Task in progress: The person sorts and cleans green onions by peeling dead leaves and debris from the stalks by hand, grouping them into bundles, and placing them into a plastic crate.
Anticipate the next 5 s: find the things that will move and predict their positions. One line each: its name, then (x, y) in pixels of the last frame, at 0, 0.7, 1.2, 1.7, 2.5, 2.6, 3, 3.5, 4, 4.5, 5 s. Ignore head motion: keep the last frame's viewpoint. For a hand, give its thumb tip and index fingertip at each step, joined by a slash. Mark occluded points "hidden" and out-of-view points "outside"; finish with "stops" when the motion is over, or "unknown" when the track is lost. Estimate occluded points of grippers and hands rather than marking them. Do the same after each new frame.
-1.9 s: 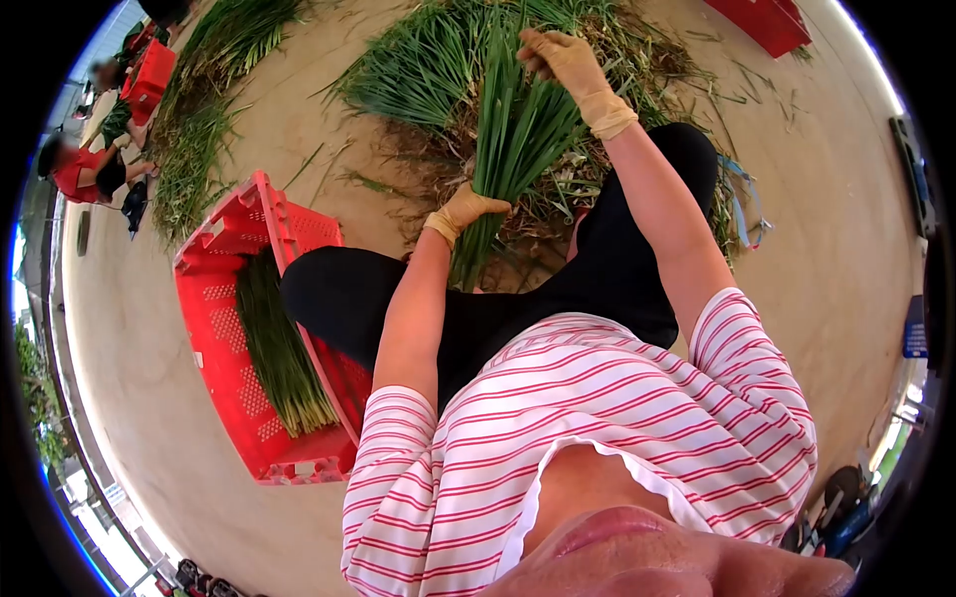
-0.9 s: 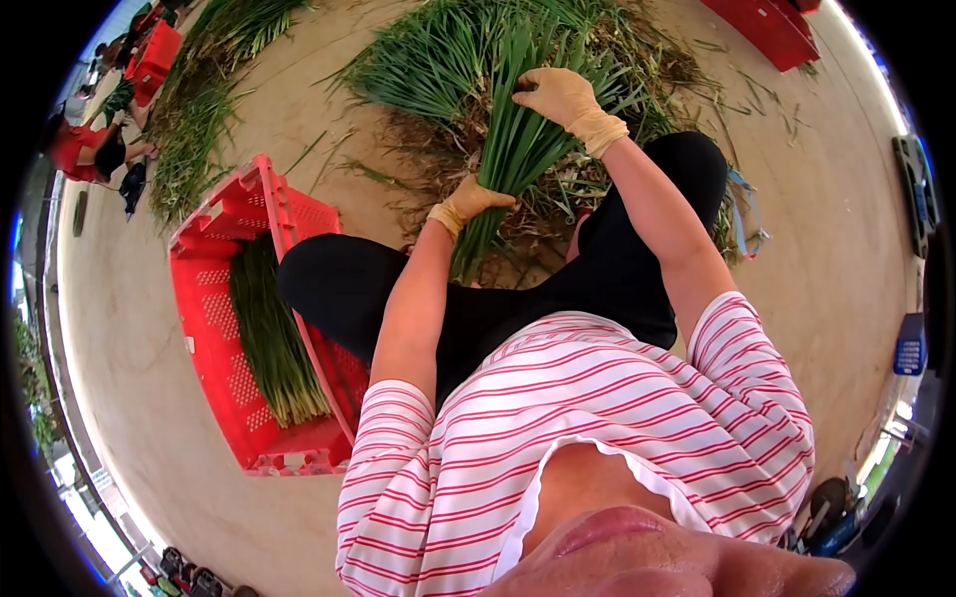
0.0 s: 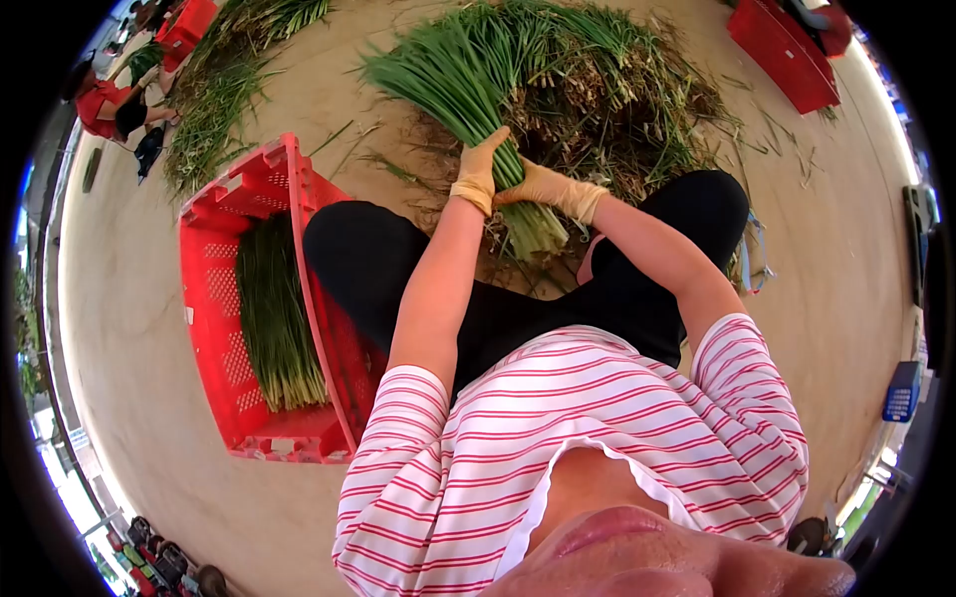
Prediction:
bunch of green onions: (481, 131) (470, 128) (472, 138) (485, 125) (496, 132) (497, 133) (502, 136) (502, 136) (501, 139) (504, 140) (495, 140)
left hand: (501, 128)/(496, 131) (491, 126)/(495, 123) (480, 133)/(492, 105) (508, 141)/(511, 129) (514, 151)/(516, 145) (516, 154)/(516, 146) (521, 162)/(522, 154) (521, 165)/(521, 158) (520, 166)/(520, 157) (520, 167)/(520, 158) (513, 160)/(514, 153)
right hand: (494, 200)/(505, 154) (507, 209)/(498, 202) (509, 198)/(492, 201) (499, 103)/(509, 87) (516, 92)/(518, 54) (519, 93)/(519, 55) (535, 95)/(539, 62) (533, 100)/(535, 72) (526, 115)/(528, 105) (560, 97)/(554, 86) (583, 59)/(578, 52)

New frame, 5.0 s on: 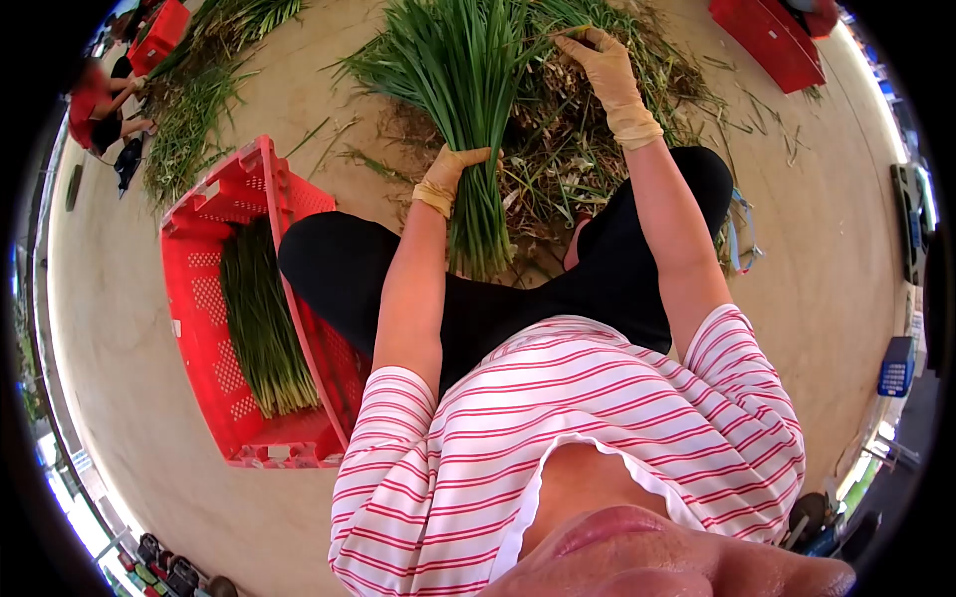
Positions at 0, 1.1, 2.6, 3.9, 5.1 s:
bunch of green onions: (472, 130) (412, 146) (402, 152) (443, 139) (446, 141)
left hand: (492, 150)/(492, 142) (369, 133)/(385, 99) (359, 139)/(372, 97) (447, 138)/(465, 112) (442, 137)/(459, 121)
right hand: (561, 42)/(555, 36) (511, 160)/(511, 152) (544, 194)/(544, 175) (472, 161)/(475, 154) (459, 103)/(460, 100)

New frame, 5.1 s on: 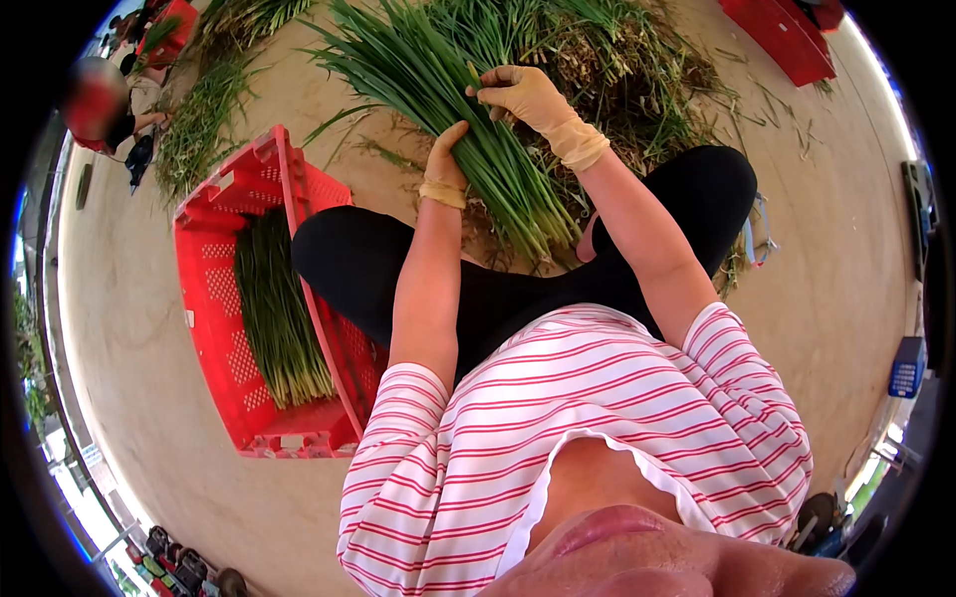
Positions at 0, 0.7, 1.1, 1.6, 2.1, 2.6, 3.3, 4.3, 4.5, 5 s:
bunch of green onions: (463, 128) (441, 134) (403, 137) (416, 139) (424, 130) (468, 112) (514, 124) (519, 126) stops
loose green onion leaf: (490, 119) (537, 132) (555, 93) hidden hidden hidden hidden hidden hidden hidden
left hand: (460, 124)/(476, 108) (427, 113)/(424, 87) (376, 115)/(362, 99) (380, 117)/(367, 97) (423, 108)/(425, 99) (500, 124)/(495, 108) (531, 162)/(524, 148) (531, 160)/(528, 151) stops
right hand: (477, 89)/(477, 86) (548, 48)/(538, 57) (736, 106)/(727, 101) (538, 138)/(534, 134) (527, 191)/(541, 109) (490, 195)/(509, 155) (527, 75)/(531, 73) (553, 43)/(556, 49) (538, 63)/(543, 65) (533, 59)/(538, 59)

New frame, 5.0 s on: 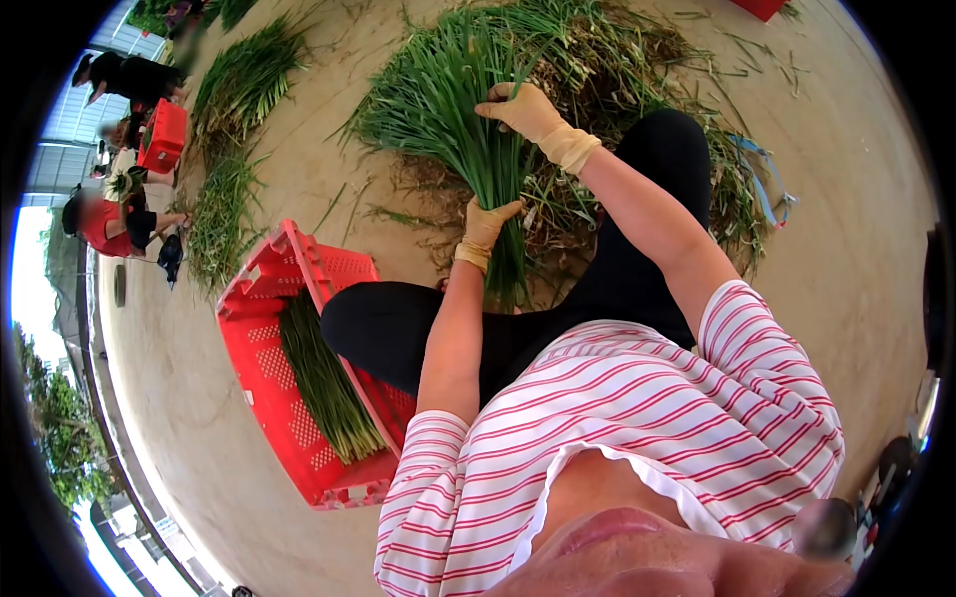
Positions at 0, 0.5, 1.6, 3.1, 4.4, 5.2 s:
left hand: (516, 200)/(513, 191) (517, 200)/(515, 193) (522, 202)/(521, 194) stops
right hand: (475, 106)/(483, 102) (476, 107)/(483, 106) (504, 73)/(491, 71) (511, 72)/(513, 76) (533, 72)/(534, 70) (515, 79)/(524, 85)

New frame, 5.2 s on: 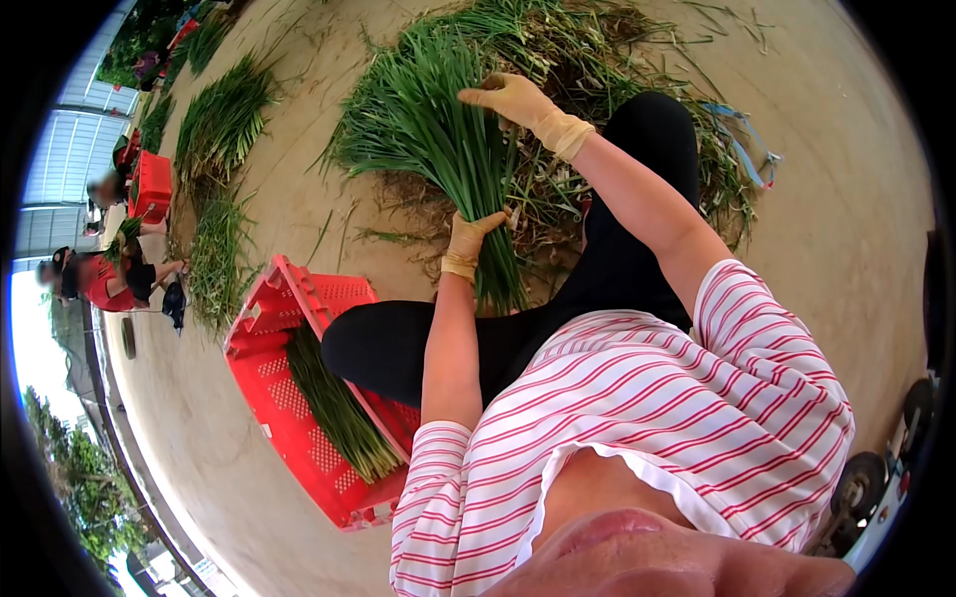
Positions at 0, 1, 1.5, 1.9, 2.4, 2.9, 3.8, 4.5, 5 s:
bunch of green onions: (472, 182) (471, 185) (471, 184) (471, 185) (470, 185) (471, 186) (487, 184) (484, 185) (429, 180)
left hand: (502, 213)/(500, 201) (502, 215)/(500, 204) (500, 214)/(498, 204) (499, 213)/(498, 203) (499, 213)/(498, 203) (500, 213)/(498, 202) (511, 228)/(513, 216) (511, 220)/(510, 208) (449, 170)/(433, 168)
right hand: (468, 87)/(480, 90) (458, 129)/(466, 128) (463, 124)/(474, 128) (461, 124)/(470, 117) (461, 124)/(465, 118) (466, 115)/(468, 116) (475, 72)/(488, 84) (492, 63)/(496, 63) (459, 236)/(462, 172)

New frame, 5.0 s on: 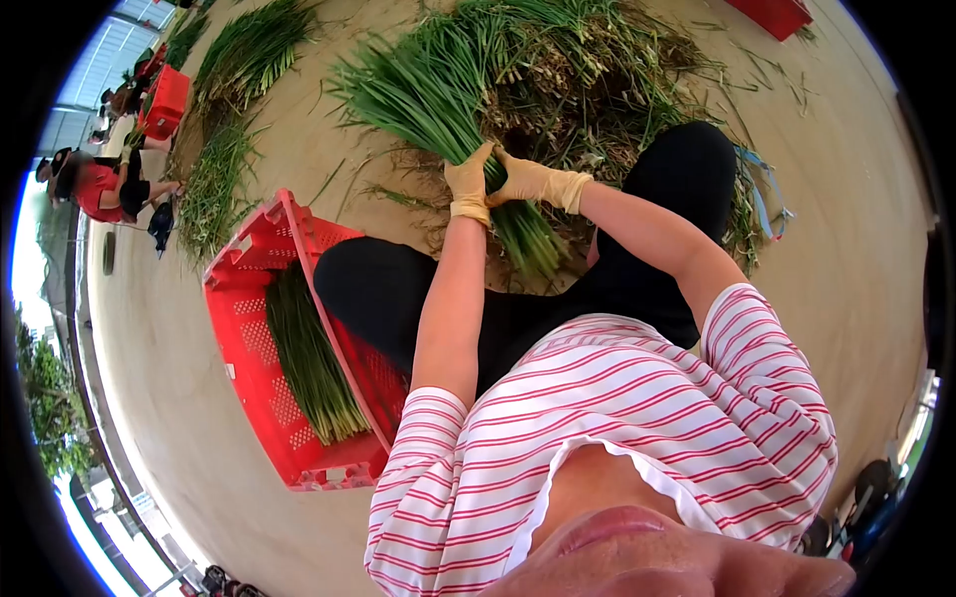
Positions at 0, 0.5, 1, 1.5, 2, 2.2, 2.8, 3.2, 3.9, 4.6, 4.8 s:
bunch of green onions: (463, 146) (464, 149) (497, 136) (454, 155) (464, 173) (428, 159) (446, 159) (460, 155) (491, 160) (498, 165) (500, 167)
left hand: (486, 142)/(469, 137) (482, 132)/(450, 145) (472, 126)/(446, 132) (467, 137)/(458, 122) (443, 165)/(479, 119) (414, 150)/(422, 109) (470, 157)/(470, 135) (487, 175)/(484, 151) (519, 189)/(524, 166) (525, 196)/(529, 175) (528, 197)/(533, 177)
right hand: (483, 209)/(497, 148) (489, 205)/(483, 167) (498, 153)/(491, 152) (490, 220)/(477, 195) (501, 193)/(482, 202) (483, 180)/(471, 187) (489, 233)/(473, 202) (518, 113)/(523, 114) (600, 18)/(581, 25) (575, 30)/(563, 40) (602, 7)/(581, 21)

